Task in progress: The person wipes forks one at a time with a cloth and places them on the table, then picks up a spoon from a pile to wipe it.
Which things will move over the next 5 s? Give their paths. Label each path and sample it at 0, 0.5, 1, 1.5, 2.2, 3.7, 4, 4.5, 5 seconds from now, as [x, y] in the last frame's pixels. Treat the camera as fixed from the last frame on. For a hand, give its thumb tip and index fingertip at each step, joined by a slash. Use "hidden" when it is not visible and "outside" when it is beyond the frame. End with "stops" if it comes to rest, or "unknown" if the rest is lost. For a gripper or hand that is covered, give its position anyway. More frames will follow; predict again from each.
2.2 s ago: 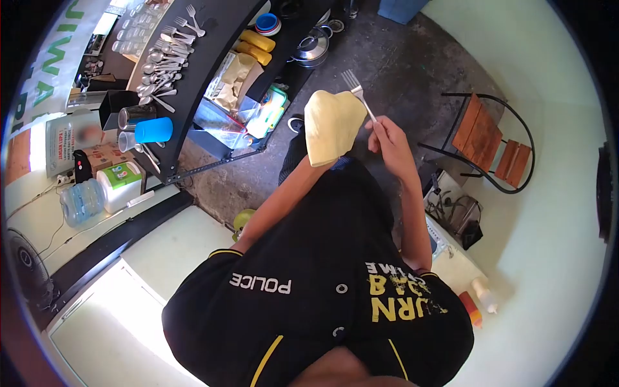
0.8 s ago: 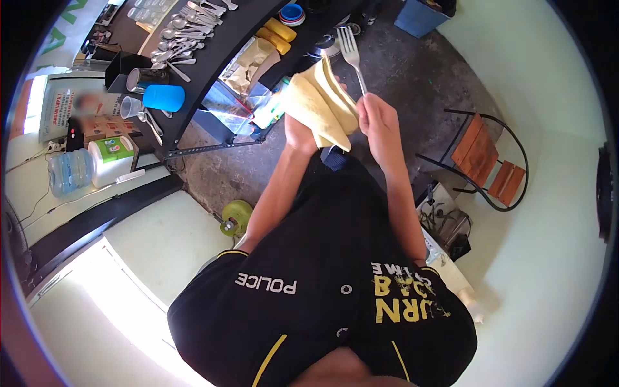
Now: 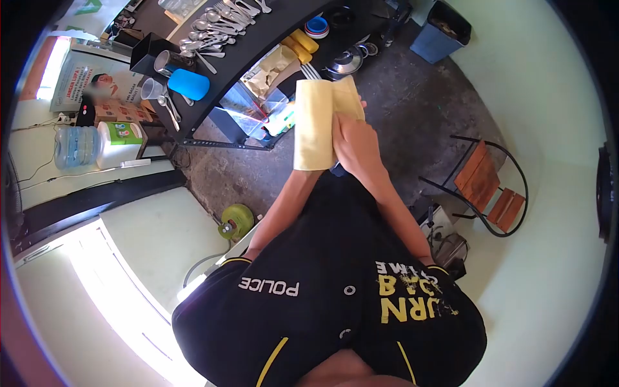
yellow cloth: [320, 120] [344, 133] [356, 153] [357, 161] [363, 140] [345, 151] [369, 143] [352, 120] [338, 109]
silver fork: [312, 75] [367, 87] [405, 115] [422, 120] [417, 134] [432, 124] [373, 81] [331, 72] [296, 68]
left hand: [322, 107]/[347, 92] [356, 127]/[356, 108] [368, 146]/[373, 127] [354, 163]/[357, 142] [376, 138]/[374, 115] [337, 136]/[353, 130] [368, 130]/[375, 122] [338, 100]/[357, 86] [332, 95]/[337, 85]
right hand: [333, 115]/[339, 128] [381, 110]/[355, 99] [389, 102]/[357, 109] [430, 92]/[403, 112] [436, 98]/[397, 85] [456, 80]/[412, 86] [414, 84]/[411, 61] [375, 126]/[380, 117] [366, 109]/[368, 103]

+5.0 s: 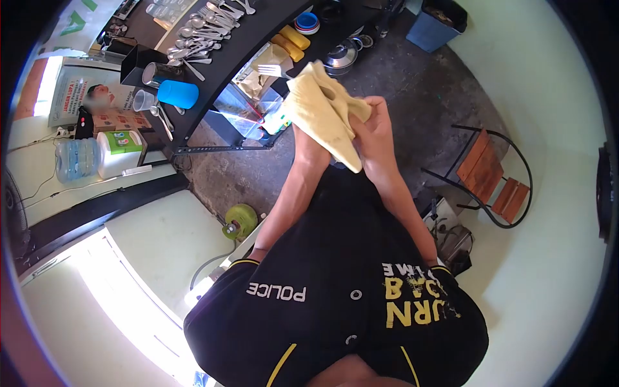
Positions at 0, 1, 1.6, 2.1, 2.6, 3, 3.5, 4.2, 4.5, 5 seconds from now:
yellow cloth: [324, 111] [301, 73] [304, 96] [311, 125] [309, 111] [292, 32] [246, 2] outside outside outside
silver fork: [278, 73] [276, 39] [277, 61] [297, 88] [334, 124] [347, 77] outside outside outside outside
left hand: [316, 98]/[322, 86] [290, 58]/[302, 52] [306, 86]/[312, 81] [308, 111]/[313, 100] [314, 100]/[314, 97] [284, 23]/[290, 22] outside outside outside outside
right hand: [353, 110]/[356, 103] [335, 57]/[338, 66] [315, 83]/[319, 94] [323, 119]/[325, 131] [340, 134]/[347, 149] [360, 93]/[366, 114] outside outside outside outside

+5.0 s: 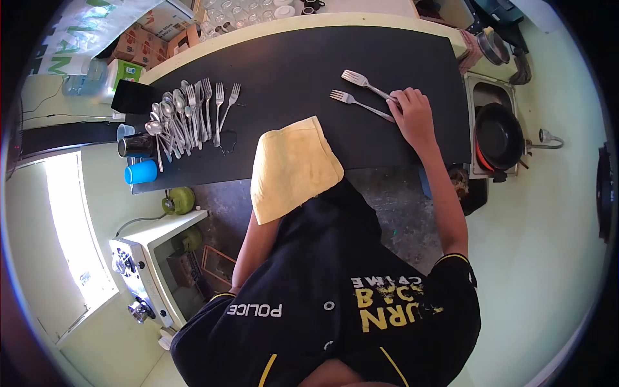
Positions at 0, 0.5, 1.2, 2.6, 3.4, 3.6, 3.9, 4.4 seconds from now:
yellow cloth: [293, 167] [291, 172] [246, 178] [155, 193] [162, 195] [167, 183] [190, 175] [197, 182]
silver fork: [218, 113] [218, 113] [218, 113] [218, 113] [224, 100] [204, 97] [197, 155] [184, 142]
left hand: [264, 157]/[282, 141] [267, 160]/[283, 145] [228, 180]/[238, 150] [147, 195]/[154, 175] [157, 196]/[159, 178] [166, 181]/[169, 162] [190, 170]/[200, 157] [196, 182]/[204, 169]
right hand: [390, 102]/[395, 98] [389, 102]/[393, 97] [245, 194]/[234, 156] [190, 121]/[188, 111] [232, 80]/[238, 82] [223, 110]/[224, 115] [195, 166]/[197, 168] [183, 176]/[183, 182]

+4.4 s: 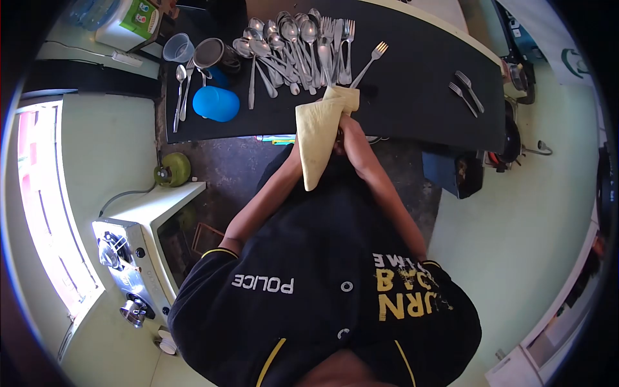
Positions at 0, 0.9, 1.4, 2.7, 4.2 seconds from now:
yellow cloth: [321, 129] [308, 131] [307, 126] [317, 279] [297, 305]
silver fork: [327, 75] [333, 149] [335, 149] [367, 263] [345, 295]
left hand: [326, 128]/[333, 115] [310, 118]/[314, 100] [315, 113]/[304, 94] [334, 282]/[345, 271] [310, 309]/[320, 298]
right hand: [335, 115]/[323, 124] [325, 130]/[327, 151] [336, 158]/[342, 178] [356, 275]/[339, 260] [356, 312]/[361, 310]

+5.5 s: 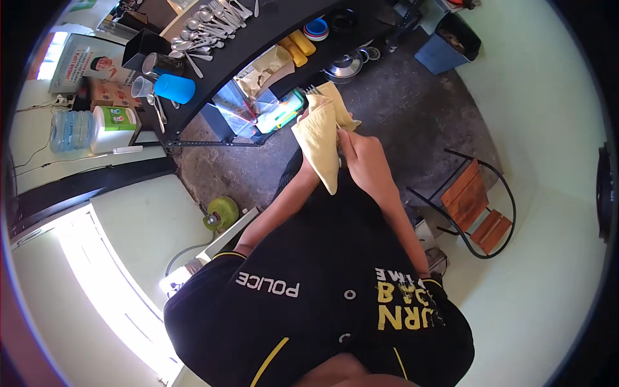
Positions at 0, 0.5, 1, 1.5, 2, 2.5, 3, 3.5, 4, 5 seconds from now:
yellow cloth: [322, 132] [304, 77] [310, 45] [320, 18] outside outside outside outside outside outside
silver fork: [313, 92] [372, 87] [315, 5] outside outside outside outside outside outside outside
left hand: [328, 121]/[333, 108] [304, 52]/[322, 53] [315, 23]/[327, 26] [346, 1]/[349, 11] outside outside outside outside outside outside
right hand: [341, 133]/[343, 146] [380, 110]/[379, 131] [330, 45]/[338, 57] outside outside outside outside outside outside outside

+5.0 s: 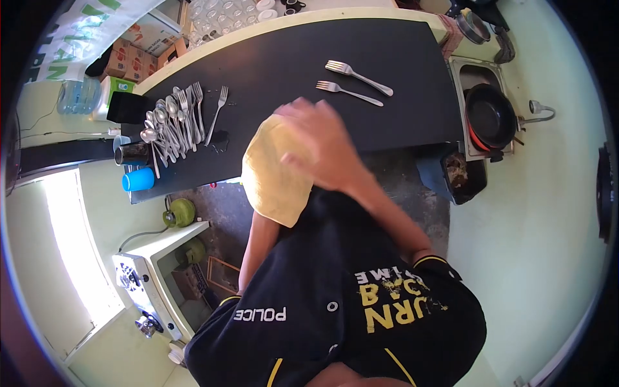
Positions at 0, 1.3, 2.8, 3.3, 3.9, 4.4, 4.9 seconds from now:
yellow cloth: [276, 172] [155, 209] [156, 193] [159, 195] [165, 205] [179, 246] [223, 266]
silver fork: hidden hidden [208, 102] [244, 116] [234, 141] [234, 175] [221, 231]
left hand: [279, 150]/[283, 128] [140, 200]/[145, 182] [146, 182]/[154, 167] [151, 186]/[159, 172] [159, 195]/[167, 181] [186, 244]/[188, 229] [228, 262]/[231, 255]
right hand: [288, 157]/[283, 115] [193, 96]/[194, 86] [220, 92]/[228, 92] [259, 127]/[266, 128] [249, 163]/[256, 166] [245, 198]/[246, 202] [226, 261]/[227, 257]

